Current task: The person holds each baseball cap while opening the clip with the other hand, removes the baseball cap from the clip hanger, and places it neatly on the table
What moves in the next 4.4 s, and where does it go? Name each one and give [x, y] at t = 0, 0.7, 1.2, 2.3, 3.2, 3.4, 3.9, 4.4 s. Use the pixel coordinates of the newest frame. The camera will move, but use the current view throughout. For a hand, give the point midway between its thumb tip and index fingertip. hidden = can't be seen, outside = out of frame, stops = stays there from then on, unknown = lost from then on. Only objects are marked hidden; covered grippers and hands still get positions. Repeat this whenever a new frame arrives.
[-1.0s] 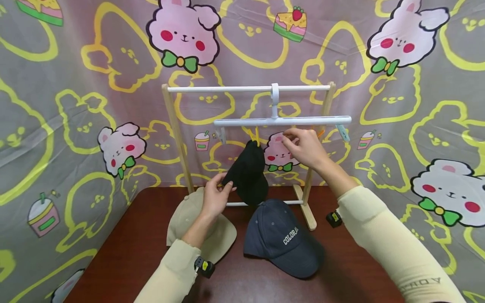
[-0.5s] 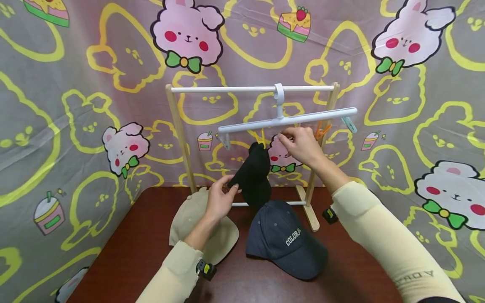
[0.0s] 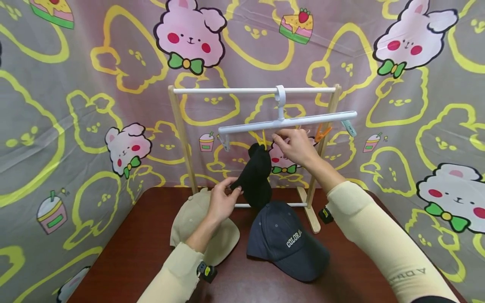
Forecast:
black baseball cap: [255, 176] [256, 176] [255, 176] [251, 178] [247, 187] [247, 188] [247, 192] [252, 197]
left hand: [242, 185] [244, 187] [244, 187] [234, 182] [230, 186] [229, 187] [228, 195] [233, 196]
right hand: [272, 137] [262, 141] [262, 143] [264, 140] [266, 141] [269, 141] [278, 146] [296, 155]

